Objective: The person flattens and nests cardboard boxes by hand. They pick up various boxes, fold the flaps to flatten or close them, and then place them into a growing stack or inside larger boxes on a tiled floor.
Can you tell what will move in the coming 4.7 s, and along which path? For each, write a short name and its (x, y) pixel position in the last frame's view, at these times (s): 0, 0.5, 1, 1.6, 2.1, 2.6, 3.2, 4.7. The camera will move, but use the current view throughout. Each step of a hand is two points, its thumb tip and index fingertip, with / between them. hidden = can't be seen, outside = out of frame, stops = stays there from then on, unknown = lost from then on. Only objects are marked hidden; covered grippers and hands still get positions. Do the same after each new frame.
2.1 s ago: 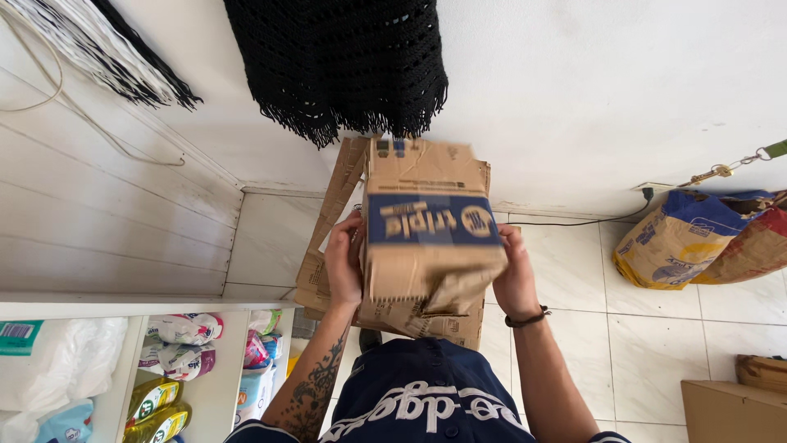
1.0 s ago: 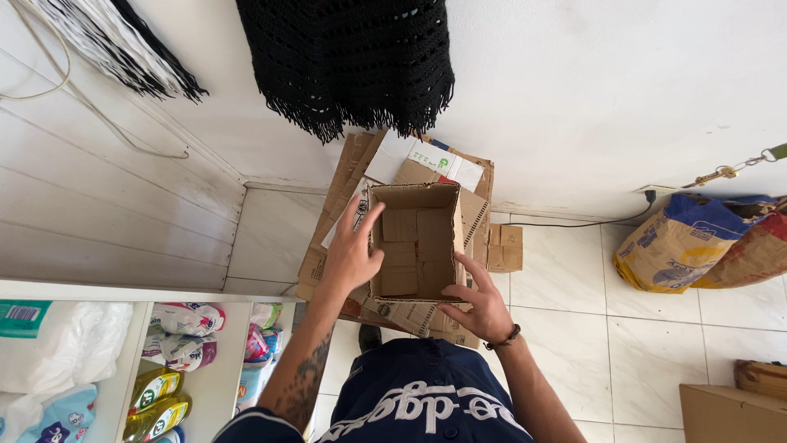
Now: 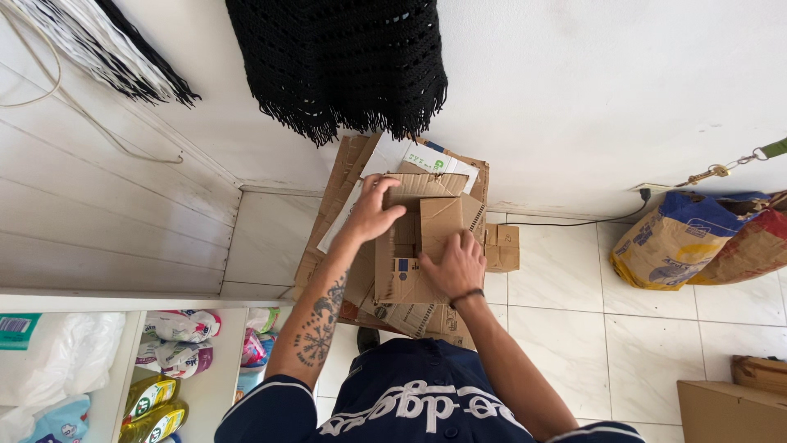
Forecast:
cardboard box with blue band: (421, 241) (420, 248) (426, 252) (428, 251) (432, 251) (429, 252) (430, 252) (472, 343)
left hand: (405, 215)/(400, 190) (404, 235)/(405, 201) (414, 238)/(413, 227) (410, 230)/(409, 227) (428, 246)/(449, 222) (442, 224)/(438, 215) (420, 227)/(420, 228) (430, 298)/(444, 263)
right hand: (420, 258)/(448, 246) (431, 232)/(456, 205) (461, 234)/(465, 208) (472, 233)/(472, 209) (473, 232)/(474, 210) (478, 232)/(478, 209) (426, 233)/(459, 213) (511, 381)/(526, 329)

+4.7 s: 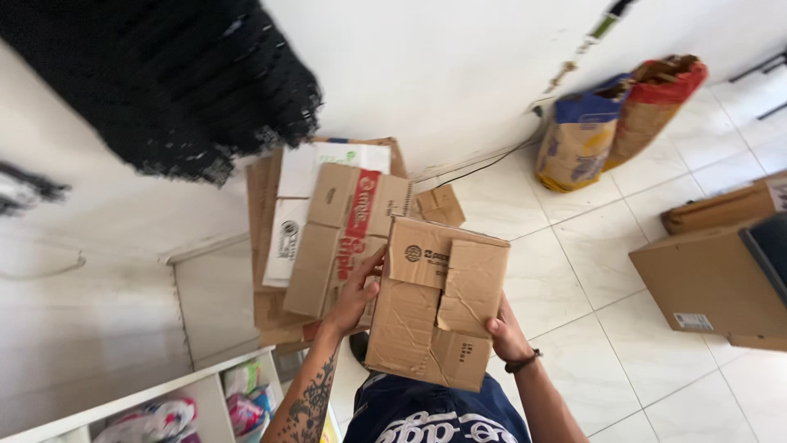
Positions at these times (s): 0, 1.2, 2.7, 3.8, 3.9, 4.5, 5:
cardboard box with blue band: (437, 303) (632, 229) (484, 197) (479, 198) stops
left hand: (380, 281)/(384, 244) (591, 203)/(574, 189) (473, 199)/(456, 191) (485, 203)/(473, 197) (493, 209)/(481, 203) (563, 228)/(548, 229) (588, 251)/(570, 249)
right hand: (483, 320)/(481, 269) (730, 255)/(699, 240) (492, 191)/(500, 176) (500, 186)/(503, 178) (509, 186)/(512, 180) (606, 231)/(589, 225) (629, 228)/(612, 228)

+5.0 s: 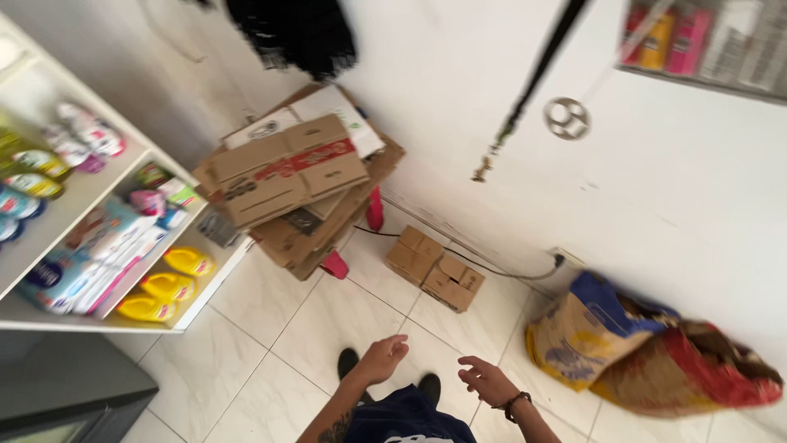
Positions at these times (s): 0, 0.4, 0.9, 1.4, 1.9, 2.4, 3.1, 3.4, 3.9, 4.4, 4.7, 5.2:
cardboard box with red stripe: (289, 170) (289, 170) (289, 170) (289, 170) (292, 172) (293, 181) (285, 186) (282, 184) (281, 189) (285, 192) (269, 175) (222, 119)
left hand: (408, 346)/(408, 337) (305, 336)/(314, 328) (248, 294)/(258, 289) (236, 214)/(249, 215) (240, 149)/(242, 141) (243, 168)/(246, 160) (243, 182)/(253, 172) (239, 175)/(247, 160) (243, 176)/(242, 179) (244, 179)/(255, 177) (224, 165)/(235, 161) (127, 66)/(145, 67)
right hand: (461, 372)/(457, 364) (351, 324)/(354, 317) (289, 304)/(291, 301) (284, 216)/(287, 225) (275, 223)/(294, 224) (298, 218)/(307, 226) (282, 208)/(293, 211) (287, 206)/(302, 203) (301, 204)/(312, 203) (307, 214)/(313, 211) (296, 190)/(309, 189) (267, 172)/(318, 156)

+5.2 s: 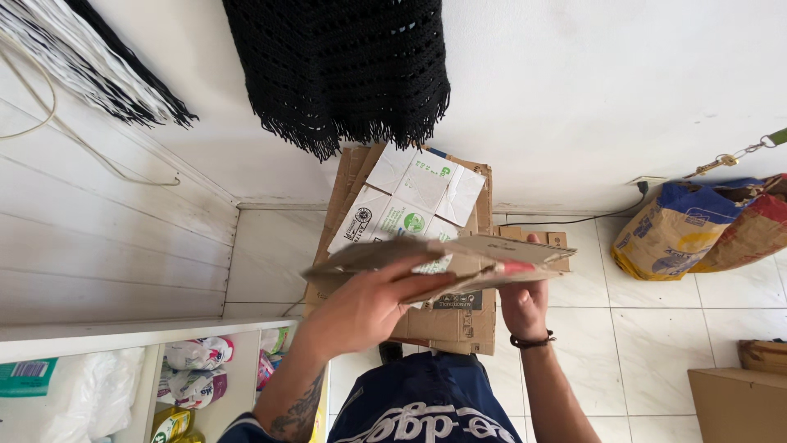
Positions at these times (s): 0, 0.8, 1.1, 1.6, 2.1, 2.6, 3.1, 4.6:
cardboard box with red stripe: (440, 266) (405, 232) (407, 240) (406, 242) (410, 252) (412, 247) (396, 275) (412, 243)
left hand: (411, 292)/(453, 284) (429, 293)/(429, 295) (387, 247)/(380, 235) (368, 204)/(383, 207) (361, 251)/(375, 234) (352, 274)/(365, 254) (367, 287)/(367, 242) (364, 283)/(364, 237)
right hand: (523, 292)/(529, 238) (440, 300)/(461, 270) (456, 290)/(457, 286) (481, 281)/(457, 280) (461, 249)/(446, 255) (471, 222)/(477, 187) (432, 296)/(427, 248) (451, 292)/(455, 270)

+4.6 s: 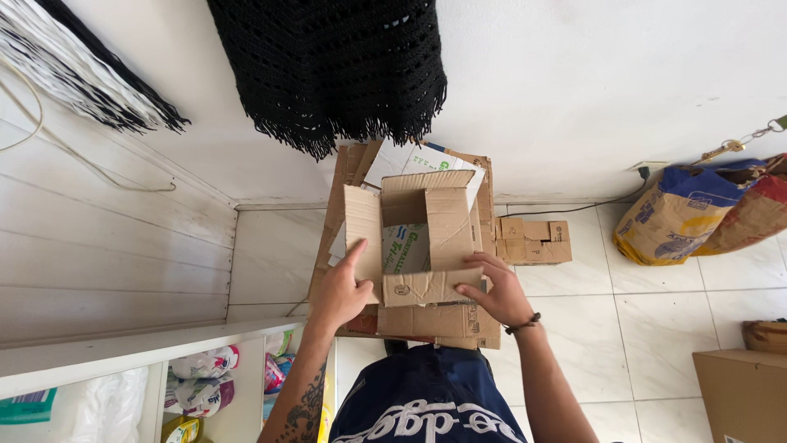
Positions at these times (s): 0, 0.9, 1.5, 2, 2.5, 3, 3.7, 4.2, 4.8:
cardboard box with red stripe: (416, 244) (424, 235) (426, 243) (430, 247) (430, 247) (428, 246) (428, 248) (420, 250) (434, 224)
left hand: (370, 286)/(367, 239) (423, 296)/(426, 249) (413, 220)/(435, 187) (427, 213)/(438, 184) (410, 214)/(420, 204) (410, 219)/(418, 216) (397, 238)/(380, 208) (374, 236)/(373, 233) (347, 241)/(377, 237)
right hand: (457, 291)/(461, 268) (426, 226)/(448, 186) (432, 220)/(444, 195) (444, 218)/(450, 197) (462, 218)/(458, 199) (462, 216)/(461, 198) (430, 216)/(473, 193) (461, 233)/(462, 240) (514, 243)/(479, 222)

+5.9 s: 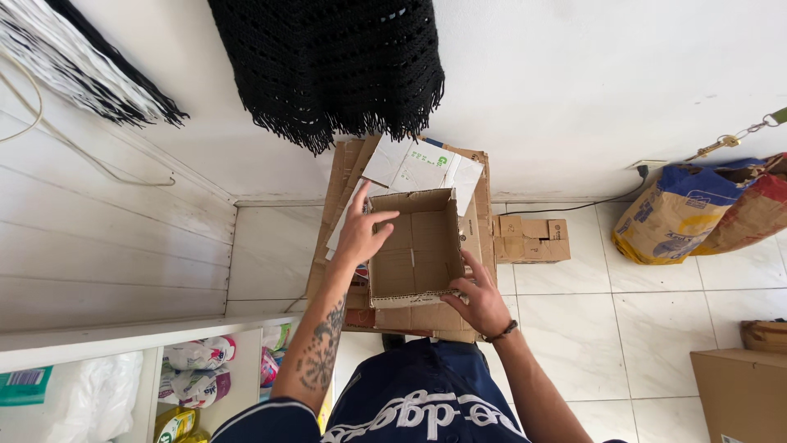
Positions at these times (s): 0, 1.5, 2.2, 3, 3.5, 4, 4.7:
cardboard box with red stripe: (414, 246) (418, 248) (424, 256) (425, 256) (424, 255) (424, 257) (434, 282)
left hand: (389, 225)/(398, 215) (392, 229)/(393, 204) (393, 239)/(398, 239) (395, 247)/(395, 248) (414, 249)/(417, 238) (399, 249)/(383, 221) (405, 291)/(390, 256)
right hand: (441, 295)/(451, 287) (411, 238)/(429, 220) (448, 224)/(453, 211) (430, 224)/(452, 223) (426, 231)/(446, 235) (429, 231)/(459, 232) (472, 293)/(471, 293)

